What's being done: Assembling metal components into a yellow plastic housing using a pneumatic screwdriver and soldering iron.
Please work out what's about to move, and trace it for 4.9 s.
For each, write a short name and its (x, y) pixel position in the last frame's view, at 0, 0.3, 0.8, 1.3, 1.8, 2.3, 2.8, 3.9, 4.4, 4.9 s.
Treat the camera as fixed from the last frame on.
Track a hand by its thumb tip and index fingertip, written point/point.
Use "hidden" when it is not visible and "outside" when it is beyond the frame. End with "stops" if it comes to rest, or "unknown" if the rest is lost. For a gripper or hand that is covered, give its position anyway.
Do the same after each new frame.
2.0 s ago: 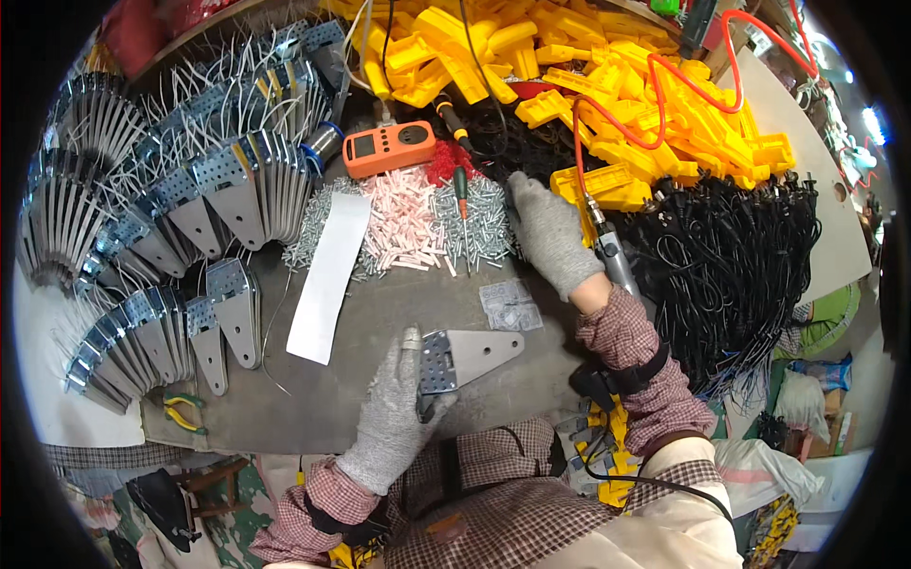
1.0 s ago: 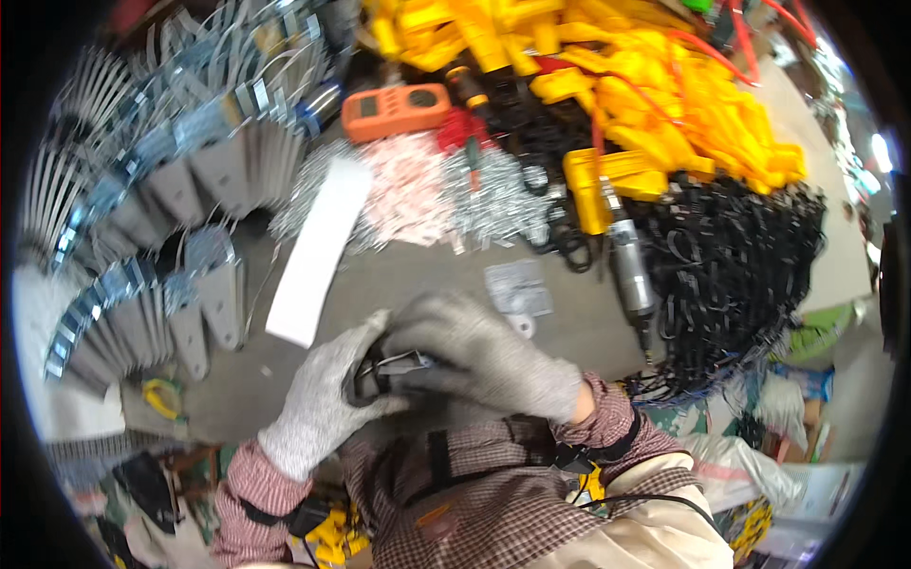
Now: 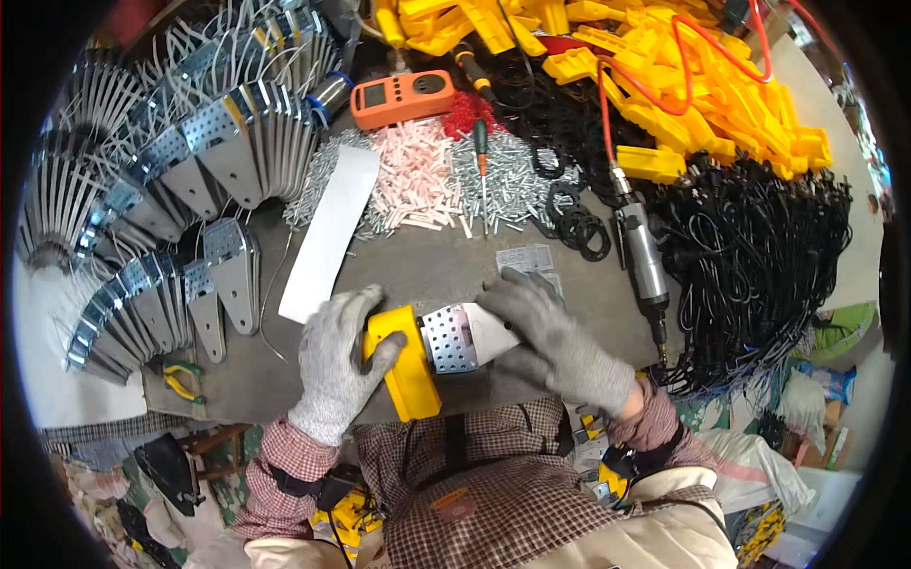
yellow T-shaped plastic housing: (401, 360) (400, 367) (390, 377) (408, 382) (411, 379) (417, 390) (416, 395) (424, 389) stops
silver pneumatic screwdriver: (642, 256) (642, 256) (642, 256) (642, 256) (642, 256) (642, 256) (642, 256) (566, 285) (565, 285) (572, 296)
left hand: (409, 356)/(381, 309) (424, 441)/(423, 345) (409, 435)/(429, 346) (429, 440)/(447, 358) (427, 436)/(443, 360) (431, 442)/(440, 336) (438, 444)/(432, 334) (442, 439)/(455, 355) (446, 439)/(459, 359) (447, 435)/(439, 333)
right hand: (500, 338)/(499, 294) (514, 236)/(511, 227) (495, 311)/(495, 296) (445, 343)/(432, 327) (504, 231)/(506, 217) (473, 359)/(467, 348) (461, 371)/(447, 361) (601, 249)/(594, 229) (592, 252)/(585, 233) (597, 267)/(592, 238)

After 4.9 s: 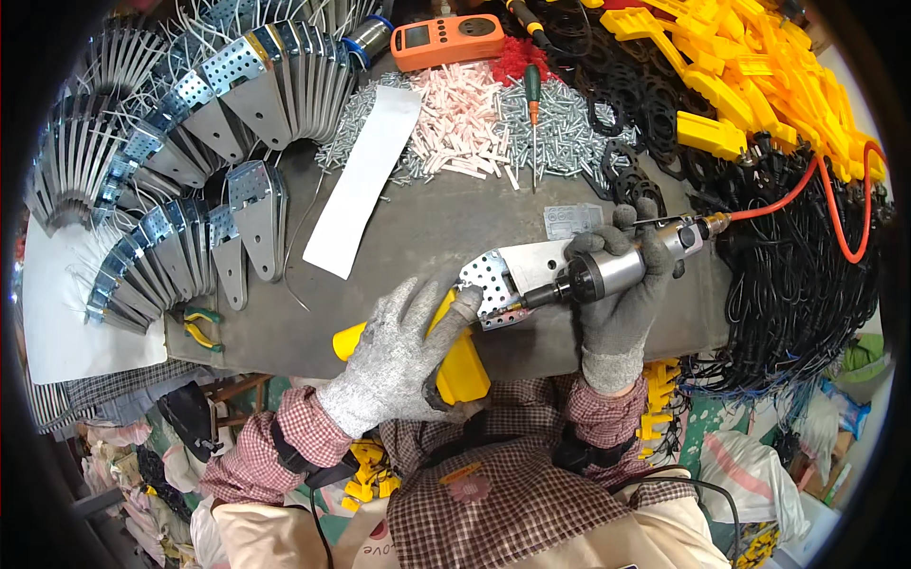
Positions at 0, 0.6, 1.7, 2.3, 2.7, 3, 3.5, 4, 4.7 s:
grey metal heating plate with perforated bracket: (512, 279) (440, 240) (410, 305) stops
yellow T-shaped plastic housing: (453, 351) (452, 384) (497, 314) stops
silver pneumatic screwdriver: (622, 267) (712, 221) (691, 212) stops
white paper strip: (362, 181) (362, 181) (330, 203) (341, 191) (302, 198) (304, 224) (309, 227) (315, 246) (315, 246)
black power cord: hidden hidden hidden hidden hidden (783, 248) (735, 246) (655, 245) (628, 182)
black ring gasket: (468, 310) (464, 324) (448, 302) stops
small pink insulating sleeves: hidden hidden hidden hidden hidden hidden hidden (431, 263) (498, 211)
left hand: (471, 402)/(475, 291) (479, 281)/(453, 253) (351, 262)/(346, 230) (484, 165)/(485, 146) (345, 251)/(345, 242) (398, 273)/(398, 263) (360, 252)/(357, 238) (419, 278)/(412, 271) (487, 224)/(498, 173)
right hand: (654, 238)/(649, 207) (727, 193)/(746, 163) (643, 146)/(645, 126) (623, 213)/(629, 185) (696, 238)/(702, 206) (803, 244)/(814, 232) unknown

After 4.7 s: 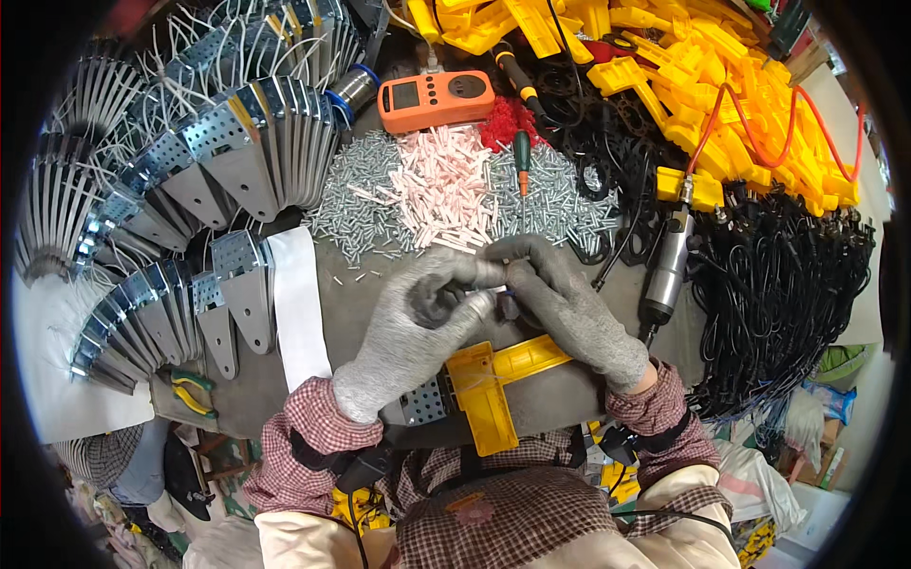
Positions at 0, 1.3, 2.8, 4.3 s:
small pink insulating sleeves: (492, 290) hidden (455, 286) (490, 319)
left hand: (483, 303)/(492, 251) (453, 297)/(468, 274) (464, 294)/(465, 271) (490, 302)/(490, 282)
right hand: (510, 275)/(502, 265) (501, 300)/(504, 282) (507, 304)/(499, 295) (514, 307)/(516, 212)

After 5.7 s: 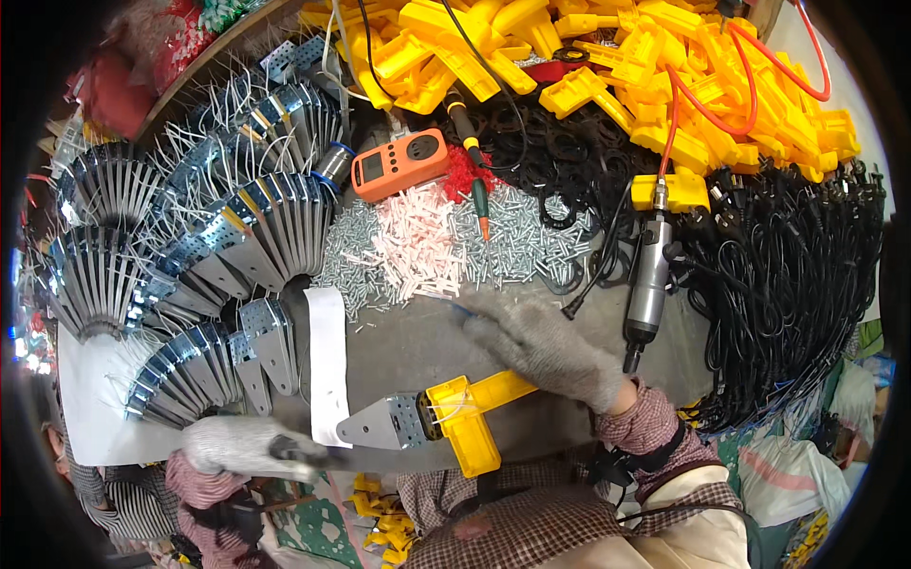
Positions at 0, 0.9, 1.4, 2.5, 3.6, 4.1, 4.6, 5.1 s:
black power cord: (601, 267) (615, 263) (611, 277) (574, 300) (575, 302) (584, 305) (586, 302) (574, 310)
red indicator light with leads: hidden hidden (481, 331) (456, 368) hidden hidden (458, 369) (464, 377)
left hand: (324, 414)/(326, 406) (462, 191)/(466, 173) (444, 396)/(471, 371) (442, 386)/(432, 372) (459, 397)/(449, 380) (476, 415)/(445, 390) (468, 414)/(440, 398) (453, 396)/(439, 381)
right hand: (480, 326)/(470, 301) (497, 284)/(474, 281) (507, 292)/(491, 302) (474, 371)/(469, 354) (480, 385)/(471, 359) (479, 379)/(480, 358) (468, 387)/(467, 367) (475, 384)/(472, 365)

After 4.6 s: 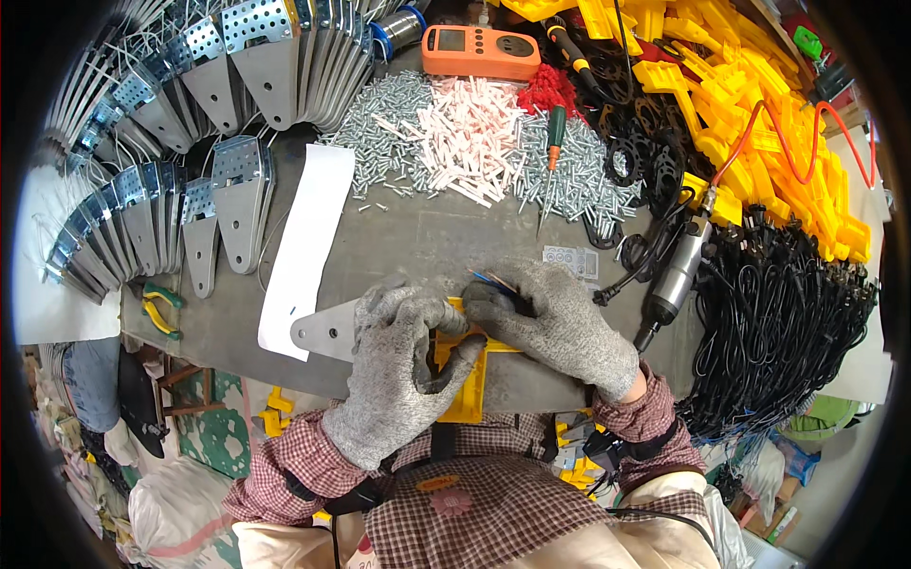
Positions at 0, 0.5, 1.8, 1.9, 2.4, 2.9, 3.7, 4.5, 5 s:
left hand: (472, 347)/(455, 317) (474, 319)/(462, 295) (470, 302)/(478, 279) (470, 301)/(477, 281) (470, 300)/(476, 274) (465, 310)/(472, 288) (467, 312)/(478, 265) (468, 308)/(492, 271) (455, 305)/(487, 271)
right hand: (481, 313)/(482, 289) (502, 311)/(501, 287) (506, 277)/(493, 267) (502, 280)/(491, 271) (497, 296)/(492, 280) (493, 303)/(495, 279) (494, 310)/(494, 293) (494, 321)/(491, 291) (493, 312)/(491, 288)

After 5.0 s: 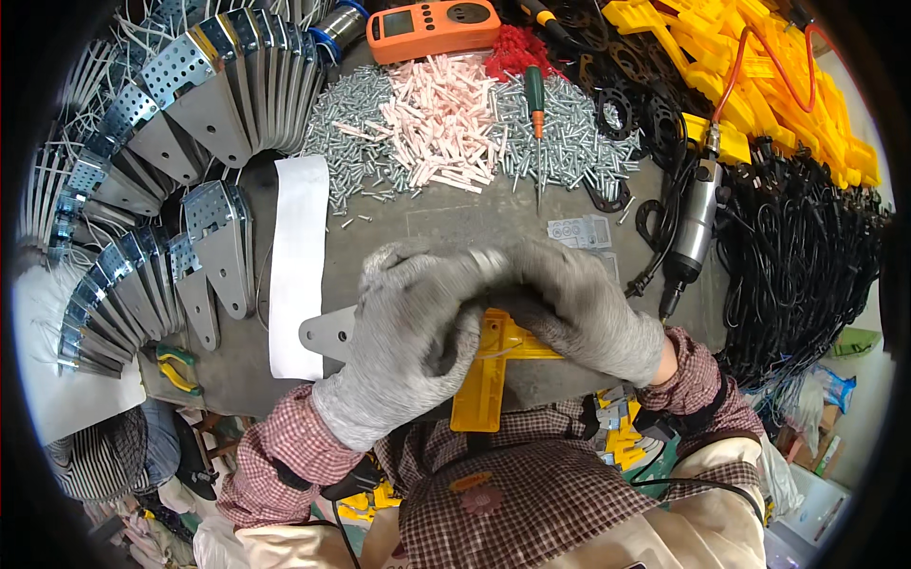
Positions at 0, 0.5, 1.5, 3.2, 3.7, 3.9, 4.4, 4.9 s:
red indicator light with leads: hidden (431, 267) (432, 327) hidden hidden hidden hidden hidden
left hand: (461, 309)/(485, 269) (423, 348)/(466, 312) (455, 395)/(478, 383) (461, 332)/(482, 323) (480, 336)/(481, 309) (463, 338)/(474, 291) (461, 332)/(470, 293) (444, 342)/(459, 298)
right hand: (503, 306)/(495, 282) (502, 278)/(493, 275) (495, 290)/(485, 281) (515, 317)/(501, 289) (497, 316)/(487, 295) (499, 321)/(488, 301) (491, 329)/(473, 293) (506, 325)/(497, 293)

